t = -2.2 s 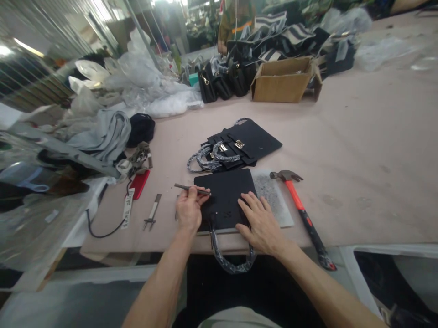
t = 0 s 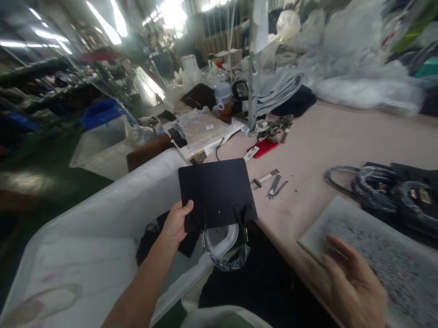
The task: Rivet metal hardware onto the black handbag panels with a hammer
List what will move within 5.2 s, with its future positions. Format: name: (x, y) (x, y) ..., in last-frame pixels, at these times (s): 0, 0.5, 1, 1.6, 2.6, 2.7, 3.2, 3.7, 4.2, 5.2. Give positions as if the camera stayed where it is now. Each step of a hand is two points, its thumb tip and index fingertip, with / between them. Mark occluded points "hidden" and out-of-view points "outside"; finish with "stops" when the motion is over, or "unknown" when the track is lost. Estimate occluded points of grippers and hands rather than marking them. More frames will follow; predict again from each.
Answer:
black handbag panel with handle: (419, 193) (419, 193) (419, 193) outside (389, 254) (378, 249) (382, 253) (390, 261) (382, 260) (382, 260)
two-pronged metal punch: (266, 178) (266, 178) (266, 178) (266, 178) (266, 178) (266, 178) (266, 178) (266, 178) (268, 178) (327, 211)

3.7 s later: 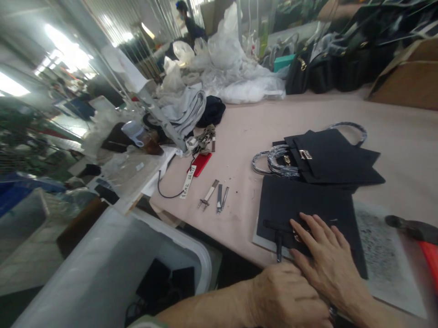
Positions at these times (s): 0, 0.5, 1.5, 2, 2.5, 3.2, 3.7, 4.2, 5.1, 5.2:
two-pronged metal punch: (209, 193) (210, 191) (252, 204) (253, 207) (257, 209) (255, 206) (255, 205) (256, 203) (249, 218) (247, 218)
left hand: (328, 324)/(313, 313) (210, 202)/(205, 199) (265, 215)/(267, 213) (266, 216)/(268, 214) (268, 218)/(271, 216) (269, 217)/(270, 217) (268, 217)/(268, 216) (268, 215)/(270, 216) (263, 223)/(266, 220) (262, 223)/(265, 221)
right hand: (296, 245)/(291, 223) (296, 248)/(290, 223) (297, 249)/(291, 223) (296, 249)/(291, 223) (296, 249)/(292, 224) (294, 248)/(292, 224) (285, 252)/(271, 237) (280, 247)/(266, 233) stops

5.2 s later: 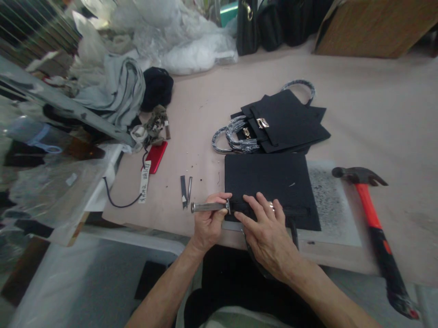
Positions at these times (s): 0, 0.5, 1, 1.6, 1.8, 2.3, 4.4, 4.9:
red-handled claw hammer: (373, 220) (373, 220) (373, 220) (373, 220) (373, 220) (373, 220) outside (379, 216)
two-pronged metal punch: (210, 207) (213, 211) (213, 218) (213, 214) (213, 212) (216, 211) (236, 193) (237, 194)
left hand: (225, 208)/(228, 204) (226, 209)/(230, 206) (225, 212)/(229, 209) (225, 211)/(228, 208) (224, 210)/(228, 207) (226, 210)/(230, 207) (236, 206)/(241, 204) (236, 206)/(241, 204)
right hand: (247, 226)/(234, 214) (257, 217)/(241, 211) (236, 195)/(244, 196) (237, 196)/(240, 194) (237, 195)/(240, 192) (237, 196)/(240, 193) outside unknown

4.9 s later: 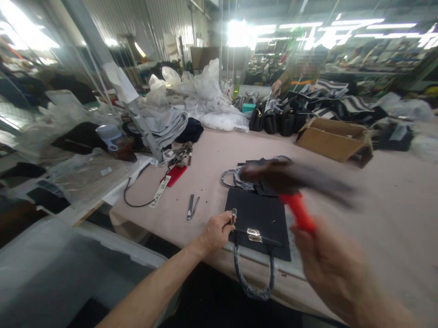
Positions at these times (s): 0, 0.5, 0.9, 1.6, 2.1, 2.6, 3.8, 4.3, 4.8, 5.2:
red-handled claw hammer: (306, 228) (275, 230) (334, 257) (336, 272) stops
two-pronged metal punch: (234, 217) (233, 220) (233, 219) (238, 210) (273, 223) (272, 218) (271, 222) (278, 228) (277, 224) (277, 223)
left hand: (232, 226)/(236, 225) (231, 226)/(236, 225) (232, 227)/(235, 224) (245, 220)/(243, 217) (275, 235)/(277, 233) (274, 232)/(277, 230) (275, 235)/(277, 231) (277, 238)/(281, 237) stops

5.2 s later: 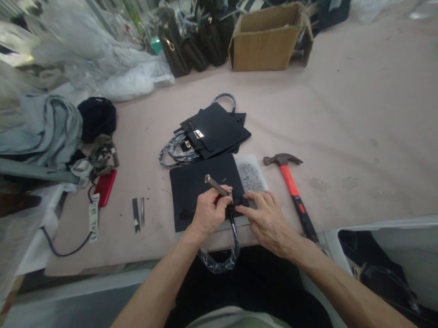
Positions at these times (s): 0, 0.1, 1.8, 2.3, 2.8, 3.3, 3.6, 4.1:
red-handled claw hammer: (294, 193) (294, 193) (299, 209) (304, 189) (294, 193) stops
two-pronged metal punch: (218, 187) (219, 187) (235, 190) (238, 194) (182, 181) (149, 195) stops
left hand: (227, 196)/(232, 192) (227, 196)/(232, 192) (237, 202)/(240, 203) (237, 202)/(238, 205) (190, 181)/(196, 182) (173, 206)/(175, 203) (188, 218)/(193, 218) (176, 225)/(191, 220)
right hand: (254, 216)/(235, 208) (254, 216)/(235, 208) (327, 239)/(343, 249) (306, 193)/(308, 205) (237, 210)/(235, 193) (238, 209)/(230, 199) (236, 206)/(226, 206) (239, 211)/(232, 221)

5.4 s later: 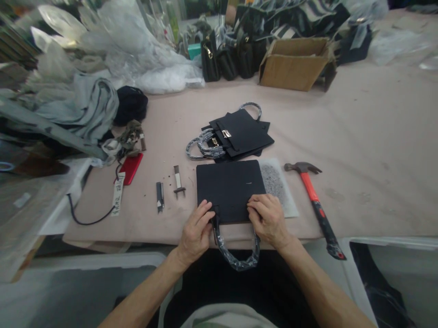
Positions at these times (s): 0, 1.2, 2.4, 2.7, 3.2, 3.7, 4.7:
flat dark metal punch: (159, 196) (159, 191) (209, 190) (217, 194) (217, 194) (216, 193) (220, 198)
left hand: (207, 222)/(217, 214) (160, 196)/(157, 195) (220, 195)/(211, 186) (224, 199)/(220, 195) (225, 200)/(220, 197) (226, 196)/(222, 193) (226, 202)/(227, 200)

